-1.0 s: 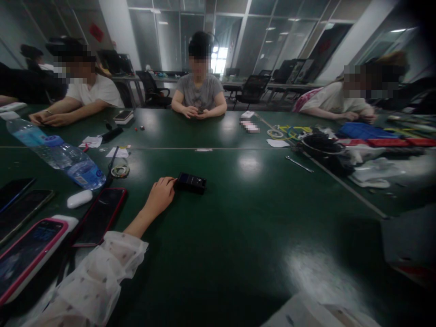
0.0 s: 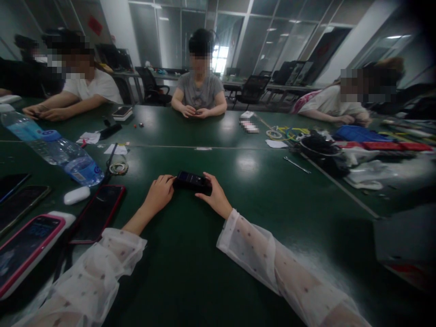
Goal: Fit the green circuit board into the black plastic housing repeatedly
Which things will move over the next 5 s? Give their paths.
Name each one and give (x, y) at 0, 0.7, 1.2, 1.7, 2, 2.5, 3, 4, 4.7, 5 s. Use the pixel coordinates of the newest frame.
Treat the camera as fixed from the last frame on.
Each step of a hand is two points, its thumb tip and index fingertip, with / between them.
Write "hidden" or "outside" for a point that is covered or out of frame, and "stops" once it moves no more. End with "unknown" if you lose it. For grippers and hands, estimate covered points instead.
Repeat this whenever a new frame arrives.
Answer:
black plastic housing: (195, 183) (197, 180) (216, 168) (229, 171) (226, 172) (224, 172) (225, 171) (193, 180) (193, 182) (194, 184)
right hand: (196, 194)/(203, 173) (200, 191)/(204, 175) (217, 180)/(227, 168) (229, 180)/(239, 171) (226, 179)/(235, 171) (224, 180)/(239, 170) (226, 181)/(235, 171) (199, 189)/(202, 174) (199, 192)/(201, 177) (197, 193)/(202, 180)

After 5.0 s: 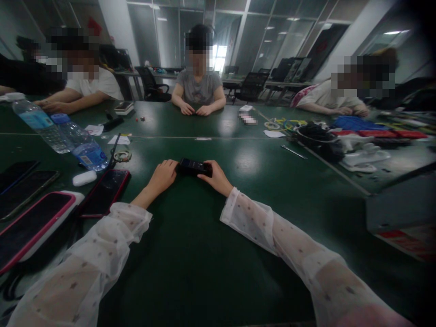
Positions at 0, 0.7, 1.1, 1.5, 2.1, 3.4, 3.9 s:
black plastic housing: (196, 168) (196, 169) (196, 168) (198, 167) (203, 158) (222, 160) (221, 161)
right hand: (199, 176)/(203, 164) (199, 177)/(202, 162) (200, 176)/(202, 163) (201, 174)/(205, 162) (205, 167)/(213, 155) (223, 162)/(235, 155) (225, 160)/(238, 153)

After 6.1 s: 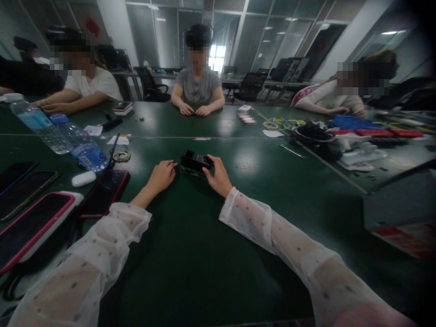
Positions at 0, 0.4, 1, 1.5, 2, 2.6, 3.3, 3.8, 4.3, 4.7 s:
black plastic housing: (197, 162) (196, 167) (195, 167) (196, 168) (196, 168) (196, 168) (196, 168) (200, 158) (212, 158) (219, 159)
right hand: (204, 169)/(206, 155) (202, 171)/(204, 157) (204, 167)/(206, 158) (198, 176)/(203, 161) (199, 177)/(202, 163) (200, 177)/(203, 163) (200, 176)/(203, 162) (204, 168)/(211, 154) unknown

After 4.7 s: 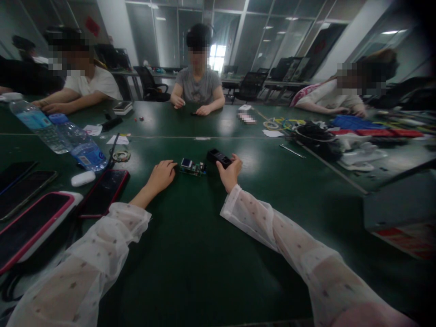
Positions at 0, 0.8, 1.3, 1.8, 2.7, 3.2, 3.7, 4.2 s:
black plastic housing: (219, 159) (219, 159) (218, 158) (199, 157) (193, 167) (196, 167) (197, 166) (199, 159)
right hand: (219, 163)/(232, 155) (223, 160)/(232, 155) (219, 163)/(227, 156) (206, 166)/(210, 152) (205, 167)/(209, 153) (199, 174)/(204, 159) (200, 173)/(204, 161) (203, 168)/(209, 155)

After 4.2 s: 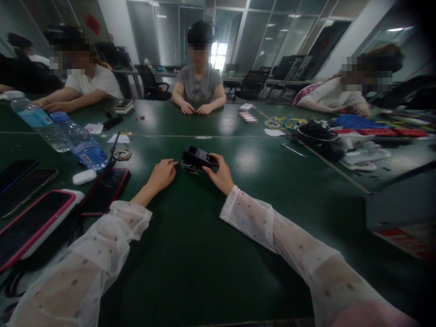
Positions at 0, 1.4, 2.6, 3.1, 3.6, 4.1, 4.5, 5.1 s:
black plastic housing: (200, 158) (218, 156) (218, 157) (217, 157) (217, 158) (217, 158) (216, 157) (215, 149)
right hand: (204, 167)/(210, 154) (221, 158)/(230, 151) (219, 165)/(226, 155) (218, 165)/(224, 155) (217, 164)/(225, 155) (218, 163)/(225, 155) (218, 163)/(224, 154) (217, 159)/(226, 147)

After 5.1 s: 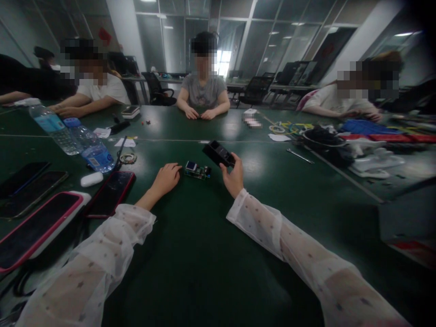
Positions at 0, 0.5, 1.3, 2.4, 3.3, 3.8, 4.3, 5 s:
black plastic housing: (219, 154) (201, 164) (200, 170) (201, 171) (202, 182) (203, 192) stops
left hand: (179, 172)/(182, 167) (178, 173)/(182, 167) (179, 173)/(182, 167) (178, 173)/(181, 167) (174, 181)/(178, 175) (173, 192)/(176, 183) stops
right hand: (221, 164)/(230, 152) (207, 172)/(212, 157) (204, 177)/(207, 162) (203, 180)/(206, 165) (207, 192)/(208, 176) (208, 202)/(208, 185) stops

